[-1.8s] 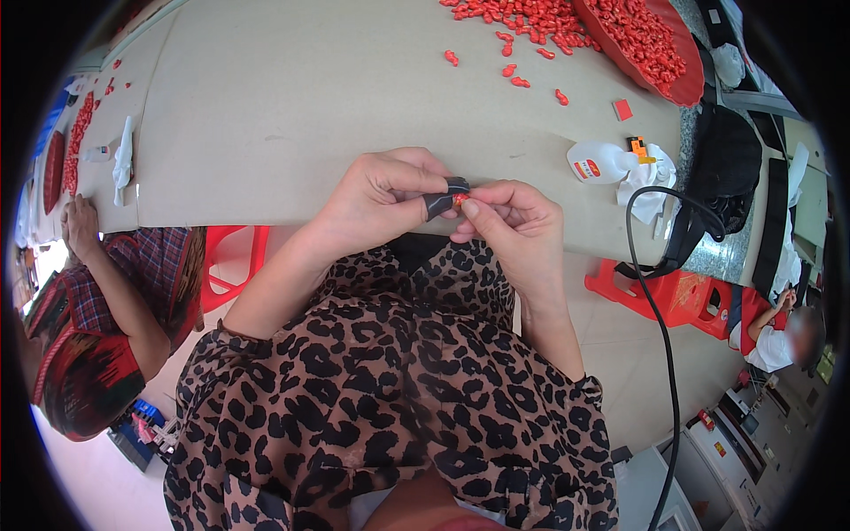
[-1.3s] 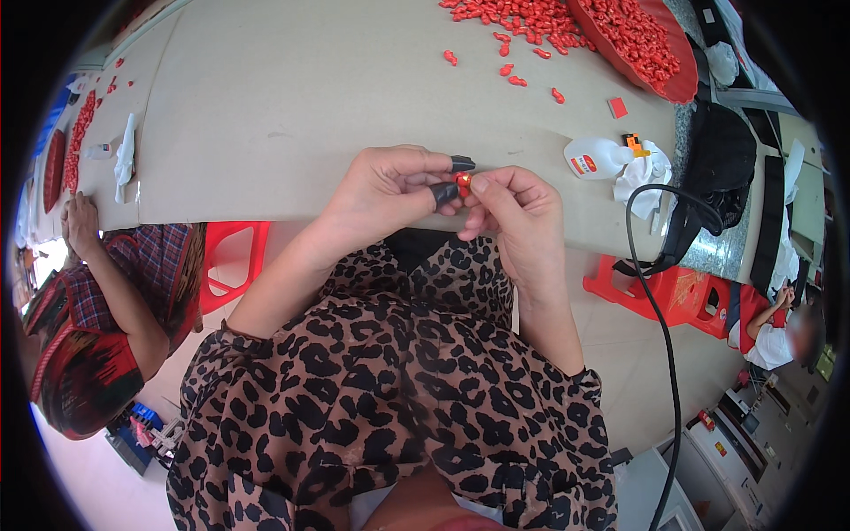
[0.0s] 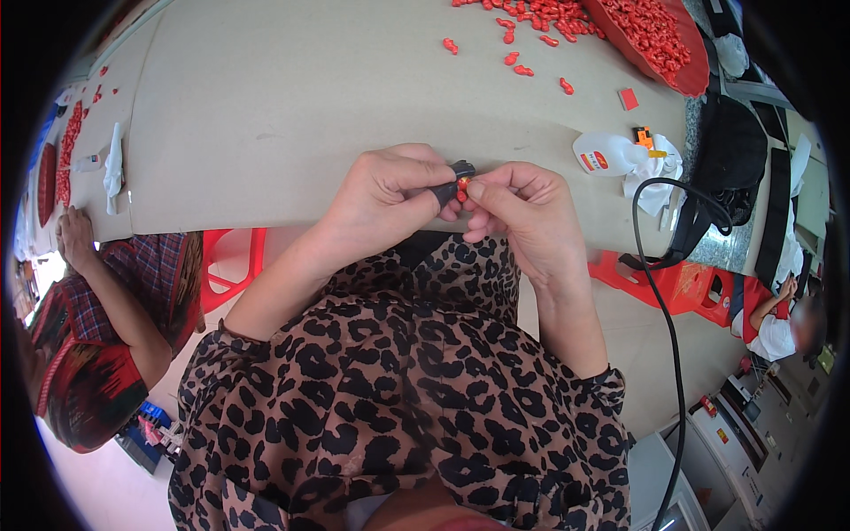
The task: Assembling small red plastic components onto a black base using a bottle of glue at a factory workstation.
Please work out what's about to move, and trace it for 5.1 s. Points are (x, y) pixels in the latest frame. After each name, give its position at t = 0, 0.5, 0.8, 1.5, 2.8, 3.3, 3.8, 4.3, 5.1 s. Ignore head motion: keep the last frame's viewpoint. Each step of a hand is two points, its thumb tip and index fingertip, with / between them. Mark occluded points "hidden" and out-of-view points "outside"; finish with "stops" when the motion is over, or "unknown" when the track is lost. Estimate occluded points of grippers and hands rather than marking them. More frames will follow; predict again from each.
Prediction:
small bunch of red plastic components: (462, 189) (463, 189) (464, 180) (468, 157) (465, 162) (465, 159) (460, 160) (505, 97) hidden
left hand: (435, 193)/(463, 187) (435, 195)/(467, 188) (439, 186)/(470, 178) (455, 157)/(475, 153) (453, 164)/(467, 150) (446, 169)/(466, 139) (428, 177)/(469, 141) (493, 107)/(507, 81) outside
right hand: (479, 184)/(474, 191) (479, 182)/(474, 189) (482, 176)/(473, 182) (496, 156)/(481, 165) (479, 180)/(479, 169) (504, 174)/(509, 167) unknown

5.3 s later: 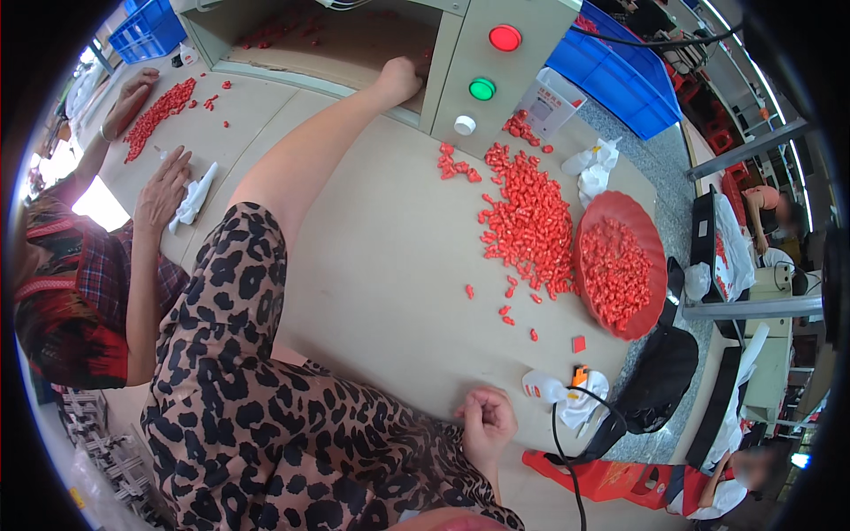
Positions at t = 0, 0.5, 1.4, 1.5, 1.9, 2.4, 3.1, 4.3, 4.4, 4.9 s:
white glue bottle with yellow nozzle: (543, 386) (543, 386) (543, 386) (543, 386) (543, 386) (543, 386) (543, 386) (537, 391) (535, 394) (517, 388)
small bunch of red plastic components: hidden hidden (454, 361) (456, 368) (458, 378) (459, 385) (457, 389) (452, 358) stops
left hand: (420, 81)/(421, 72) (431, 67)/(434, 55) (445, 374)/(465, 337) (446, 380)/(467, 346) (438, 381)/(468, 371) (445, 389)/(462, 373) (442, 392)/(461, 383) (439, 362)/(457, 352) unknown
right hand: (473, 402)/(476, 399) (476, 405)/(479, 401) (473, 391)/(475, 383) (473, 393)/(476, 383) (466, 394)/(468, 381) (462, 393)/(468, 381) (460, 399)/(466, 387) (546, 404)/(546, 377) (557, 405)/(548, 382) (542, 400)/(534, 372)

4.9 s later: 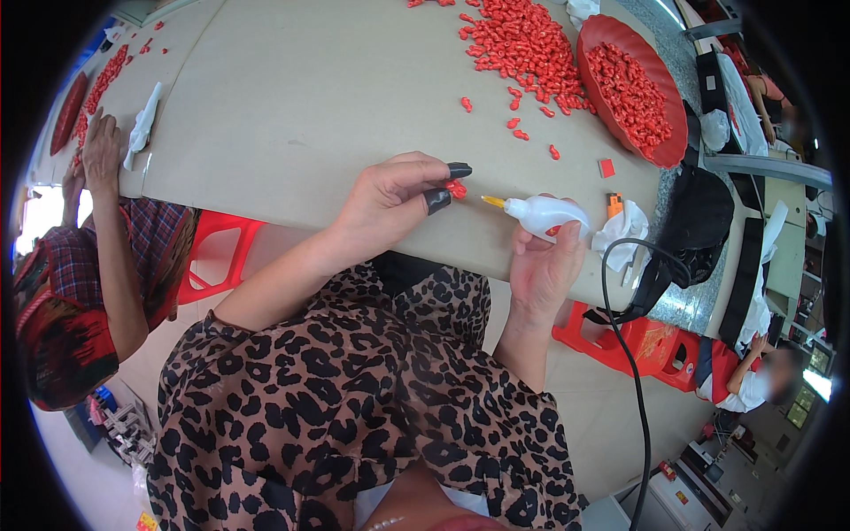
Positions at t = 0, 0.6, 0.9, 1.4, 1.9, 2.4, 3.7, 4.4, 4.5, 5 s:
right hand: (581, 226)/(562, 199) (547, 230)/(561, 209) unknown

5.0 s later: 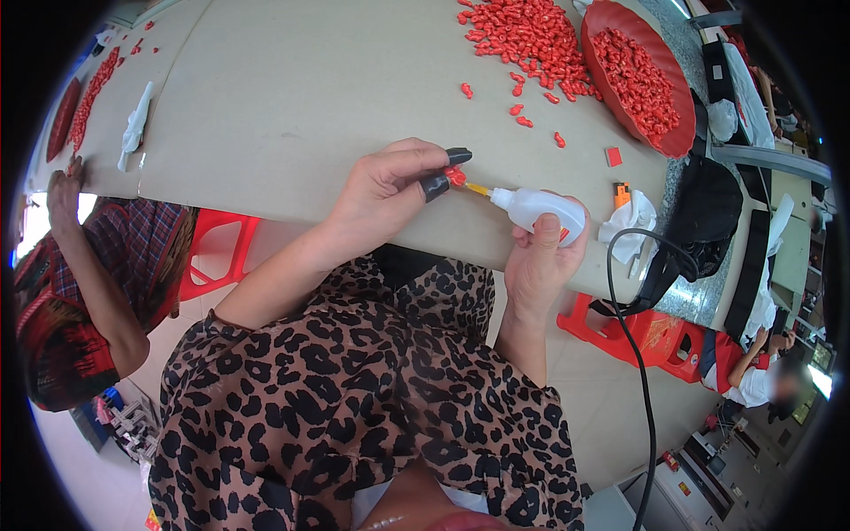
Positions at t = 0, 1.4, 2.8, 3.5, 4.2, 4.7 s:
white glue bottle with yellow nozzle: hidden (544, 211) (585, 198) stops
small bunch of red plastic components: (456, 175) (455, 176) (456, 168) (470, 183) (459, 204) (453, 190)
left hand: (442, 186)/(462, 162) (441, 186)/(458, 164) (440, 181)/(454, 158) (455, 193)/(468, 176) (444, 199)/(457, 185) (438, 189)/(460, 167)

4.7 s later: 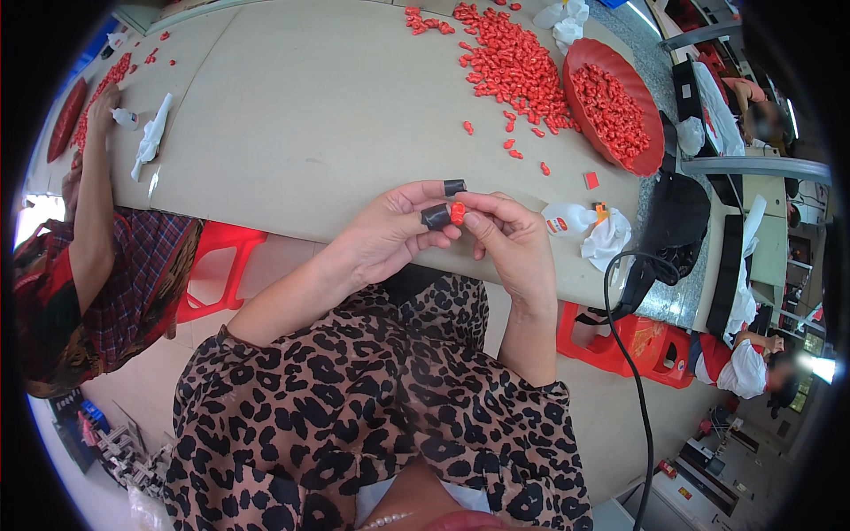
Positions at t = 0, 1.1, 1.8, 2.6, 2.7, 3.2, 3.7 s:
small bunch of red plastic components: (457, 214) (461, 220) (472, 223) (472, 230) stops
single small red plastic component: (515, 154) (497, 208) (497, 218) (480, 228) stops
left hand: (445, 212)/(462, 193) (451, 219)/(464, 201) (462, 222)/(475, 208) (463, 230)/(474, 218) (463, 232)/(474, 219) (462, 235)/(475, 223) (462, 237)/(477, 229)
right hand: (470, 215)/(463, 196) (515, 205)/(504, 199) (519, 218)/(506, 213) (488, 241)/(491, 229) stops

